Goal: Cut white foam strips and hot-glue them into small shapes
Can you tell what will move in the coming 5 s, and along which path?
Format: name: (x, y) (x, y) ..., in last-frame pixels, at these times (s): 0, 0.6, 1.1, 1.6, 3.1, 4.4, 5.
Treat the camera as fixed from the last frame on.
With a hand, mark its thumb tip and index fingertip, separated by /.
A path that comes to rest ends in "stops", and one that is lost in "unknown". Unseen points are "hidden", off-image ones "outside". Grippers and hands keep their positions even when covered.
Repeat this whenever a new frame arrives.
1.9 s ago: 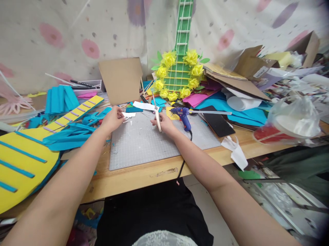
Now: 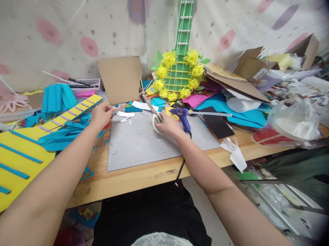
white-handled scissors: (155, 115) (158, 123) (156, 121) (154, 128) stops
short white foam strip: (125, 114) (125, 114) (125, 114) (125, 114) (122, 124) (132, 128) (132, 128)
small thin stick: (118, 107) (116, 108) (114, 111) (109, 116) hidden hidden hidden
left hand: (117, 109)/(114, 112) (112, 106)/(114, 109) (111, 111)/(114, 117) (102, 114)/(107, 124) (123, 121)/(125, 119) (127, 123)/(126, 116) (122, 117)/(121, 118)
right hand: (154, 123)/(158, 120) (160, 126)/(165, 125) (159, 117)/(160, 116) (134, 118)/(136, 117) (147, 113)/(149, 117) (148, 116)/(146, 116) (143, 123)/(145, 126)

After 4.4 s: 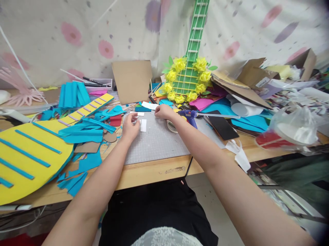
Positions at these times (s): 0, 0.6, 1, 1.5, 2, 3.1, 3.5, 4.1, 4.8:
blue hot glue gun: (190, 116) (190, 116) (190, 116) (195, 106) (161, 114) (159, 115) (160, 115) (160, 115) (189, 107)
left hand: (138, 121)/(138, 114) (135, 115)/(133, 116) (136, 116)/(135, 117) (139, 120)/(140, 120) (140, 121)/(139, 123) (141, 122)/(140, 123) (141, 122)/(140, 123) (141, 122)/(140, 123) (137, 118)/(136, 120)
right hand: (158, 116)/(155, 116) (154, 121)/(156, 124) (191, 124)/(201, 128) (189, 104)/(189, 109) (155, 116)/(158, 121) (153, 118)/(160, 125) (154, 116)/(160, 124) (154, 117)/(160, 124) (181, 109)/(182, 114)

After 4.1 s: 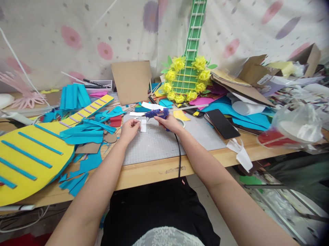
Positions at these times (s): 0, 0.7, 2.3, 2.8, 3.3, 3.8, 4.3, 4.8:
blue hot glue gun: (159, 115) (188, 107) (194, 114) stops
short white foam strip: (143, 126) (143, 126) (143, 126) (146, 131) (145, 127) (148, 120) (152, 119) (149, 121)
left hand: (141, 122)/(140, 124) (137, 119)/(136, 120) (130, 115)/(129, 117) unknown
right hand: (154, 117)/(160, 124) (180, 109)/(182, 114) (147, 125)/(143, 120) (149, 123)/(146, 123) (148, 117)/(150, 115) (148, 121)/(145, 114) (150, 118)/(153, 117) (148, 120)/(152, 119)

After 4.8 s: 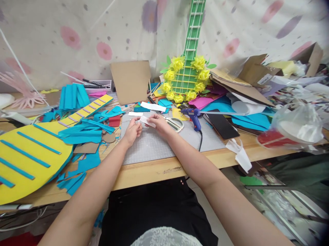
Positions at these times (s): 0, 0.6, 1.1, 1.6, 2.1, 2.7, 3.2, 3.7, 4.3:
short white foam strip: (147, 121) (147, 121) (147, 121) (150, 122) (150, 123) (151, 124) (153, 125) (152, 122) (150, 120)
right hand: (147, 120)/(150, 119) (147, 120)/(151, 119) (147, 119)/(151, 119) (147, 115)/(150, 114) (145, 115)/(149, 115) (147, 116)/(150, 114) (145, 118)/(148, 114) (148, 117)/(151, 114) (150, 118)/(152, 112)

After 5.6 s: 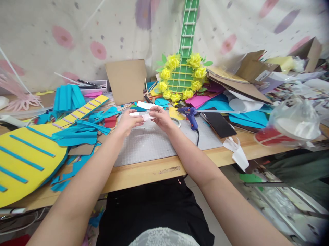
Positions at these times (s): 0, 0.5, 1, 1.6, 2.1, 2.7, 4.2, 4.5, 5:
short white foam strip: (147, 118) (147, 118) (147, 118) (148, 115) (139, 108) (141, 111) (145, 114) stops
left hand: (145, 119)/(137, 111) (146, 119)/(136, 109) (146, 118)/(136, 108) (147, 116)/(139, 111) (140, 115)/(130, 117) (139, 116)/(129, 117) (144, 116)/(140, 115) (143, 117)/(141, 113) (142, 116)/(136, 115)
right hand: (149, 113)/(152, 110) (149, 113)/(151, 110) (149, 113)/(152, 110) (151, 108)/(153, 107) (142, 118)/(144, 118) (141, 117)/(142, 119) (147, 109)/(149, 113) stops

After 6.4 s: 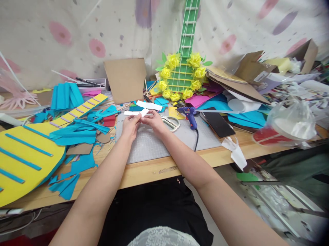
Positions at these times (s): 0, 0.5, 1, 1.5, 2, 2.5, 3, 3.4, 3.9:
right hand: (139, 118)/(146, 113) (143, 115)/(151, 110) (146, 112)/(153, 110) (145, 113)/(152, 110) (144, 114)/(150, 111) (141, 120)/(146, 113) (142, 118)/(148, 113) (144, 115)/(149, 111) (144, 115)/(150, 111)

